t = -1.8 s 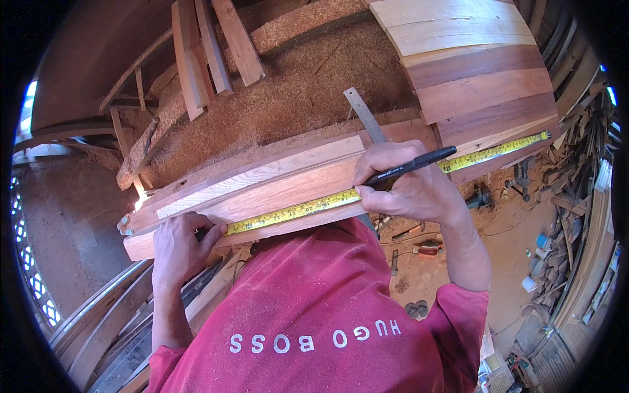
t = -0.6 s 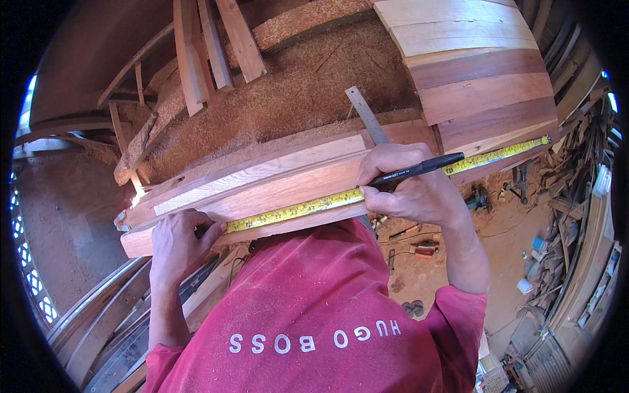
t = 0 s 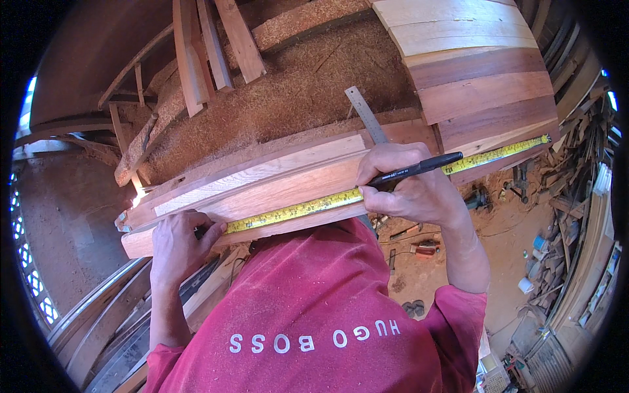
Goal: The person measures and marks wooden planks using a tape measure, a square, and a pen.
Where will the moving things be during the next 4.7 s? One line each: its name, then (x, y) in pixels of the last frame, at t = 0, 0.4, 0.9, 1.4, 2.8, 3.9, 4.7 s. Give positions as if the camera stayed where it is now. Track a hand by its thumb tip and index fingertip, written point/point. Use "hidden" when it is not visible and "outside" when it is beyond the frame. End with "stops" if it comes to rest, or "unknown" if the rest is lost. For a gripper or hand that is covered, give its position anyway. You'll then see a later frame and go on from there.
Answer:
yellow tape measure with black case: (295, 211) (295, 210) (296, 210) (296, 211) (161, 206) (191, 229) (191, 229)
black pen: (415, 169) (422, 163) (423, 163) (422, 167) (400, 193) (373, 262) (368, 258)
steel try square with green handle: (368, 118) (368, 118) (368, 118) (368, 118) (368, 118) (337, 167) (330, 154)
left hand: (223, 227)/(209, 231) (222, 228)/(208, 229) (222, 227)/(208, 228) (223, 228)/(208, 229) (152, 181)/(136, 145) (283, 257)/(258, 187) (313, 246)/(335, 197)
right hand: (367, 194)/(374, 184) (369, 190)/(374, 180) (375, 189)/(378, 179) (375, 189)/(380, 182) (405, 179)/(411, 178) (347, 239)/(352, 225) (348, 228)/(352, 210)

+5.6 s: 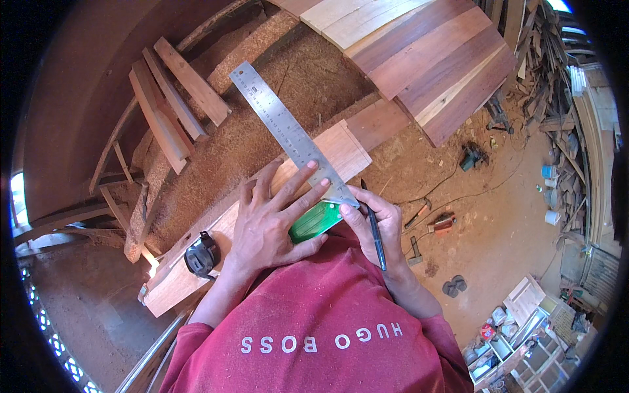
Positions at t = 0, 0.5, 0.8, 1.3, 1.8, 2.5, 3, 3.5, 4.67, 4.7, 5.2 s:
black pen: (375, 231) (376, 233) (377, 232) (409, 220) (370, 160) (363, 167) (424, 197) (419, 182) (402, 166) (402, 166) (395, 160)
right hand: (343, 207)/(341, 188) (344, 206)/(342, 187) (344, 205)/(342, 188) (385, 190)/(375, 174) (337, 152)/(341, 142) (336, 161)/(340, 151) (390, 187)/(396, 181) (389, 172)/(394, 164) (373, 156)/(377, 150) (372, 155)/(376, 150) (364, 152)/(368, 145)

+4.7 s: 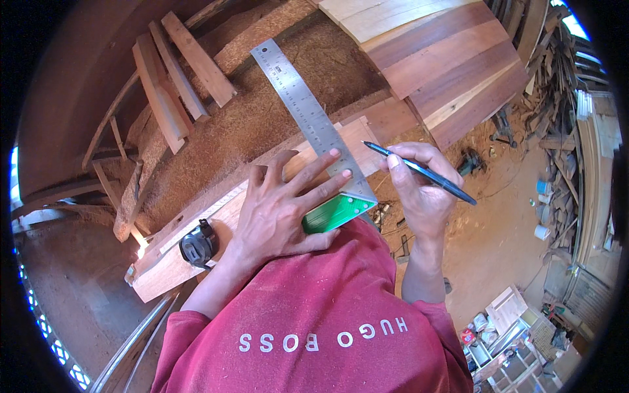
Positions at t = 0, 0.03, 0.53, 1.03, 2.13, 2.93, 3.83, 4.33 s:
black pen: (420, 171) (419, 171) (413, 164) (413, 164) (412, 163) (387, 156) (352, 82) (438, 231)
right hand: (392, 157)/(395, 152) (391, 157)/(394, 151) (383, 152)/(387, 145) (382, 151)/(386, 146) (381, 152)/(384, 147) (356, 143)/(363, 137) (347, 125)/(361, 127) (407, 217)/(409, 209)

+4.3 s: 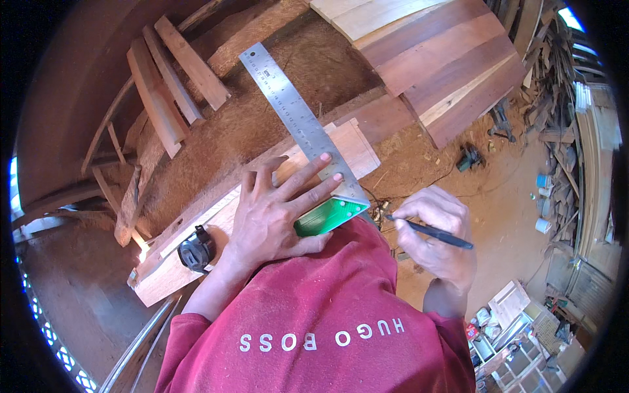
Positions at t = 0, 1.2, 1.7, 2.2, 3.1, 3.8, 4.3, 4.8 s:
yellow tape measure with black case: (196, 250) (195, 249) (200, 243) (234, 310) (208, 253) (205, 251) (193, 258) (245, 219)
black pen: (432, 232) (393, 132) (414, 130) (264, 275) (424, 93) (419, 85) (418, 84) (390, 114)
steel try square with green handle: (308, 132) (366, 108) (371, 104) (354, 88) stops
left hand: (323, 235)/(338, 180) (205, 240)/(179, 210) (220, 247)/(183, 222) (264, 322)/(189, 264) (134, 303)/(127, 298) (140, 295)/(140, 292) (137, 295)/(139, 292) (135, 300)/(135, 290)
right hand: (400, 218)/(403, 210) (384, 135)/(382, 141) (405, 133)/(403, 142) (248, 294)/(249, 265) (406, 108)/(415, 113) (403, 108)/(411, 110) (413, 102)/(419, 104) (385, 130)/(384, 129)

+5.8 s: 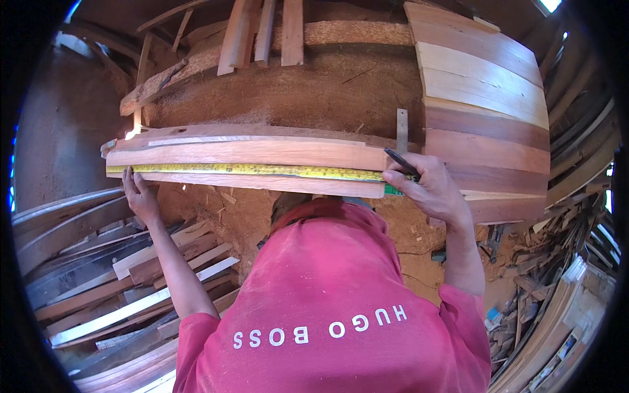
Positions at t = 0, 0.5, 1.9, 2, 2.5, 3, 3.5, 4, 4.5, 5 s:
yellow tape measure with black case: (246, 169) (255, 171) (262, 169) (262, 169) (262, 169) (262, 168) (264, 168) (210, 162) (195, 153) (203, 149)
black pen: (402, 163) (407, 164) (416, 159) (416, 159) (416, 159) (416, 157) (420, 159) (518, 150) outside (90, 144)
left hand: (136, 175)/(129, 167) (136, 172)/(130, 164) (262, 190)/(250, 163) (262, 190)/(250, 163) unknown
right hand: (387, 174)/(392, 172) (388, 178)/(393, 181) (389, 173)/(394, 182) (389, 172)/(395, 183) (389, 172)/(395, 183) (390, 171)/(395, 182) (393, 173)/(396, 181) (508, 143)/(504, 134) unknown

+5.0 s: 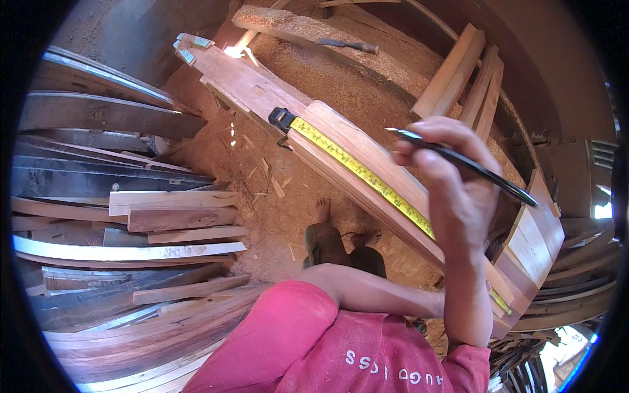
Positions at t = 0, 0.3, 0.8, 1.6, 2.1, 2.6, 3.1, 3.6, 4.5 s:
yellow tape measure with black case: (369, 177) (321, 134) (327, 130) (328, 128) (330, 130) (340, 131) (364, 142) (385, 161) (390, 170)
black pen: (462, 162) (369, 114) (363, 112) (367, 114) (373, 116) (383, 117) (407, 121) (487, 167) (535, 276)
left hand: (471, 282)/(481, 268) (471, 269)/(481, 257) (474, 261)/(484, 251) (473, 260)/(482, 257) (474, 261)/(483, 260) (476, 266)/(484, 268) (478, 271)/(485, 275) (480, 275)/(485, 280) (472, 295)/(487, 281)
right hand: (428, 147)/(420, 129) (319, 121)/(323, 112) (318, 115)/(322, 112) (322, 118)/(327, 117) (330, 120)/(333, 120) (341, 123)/(342, 123) (367, 120)/(367, 121) (464, 151)/(460, 149) (539, 262)/(532, 259)

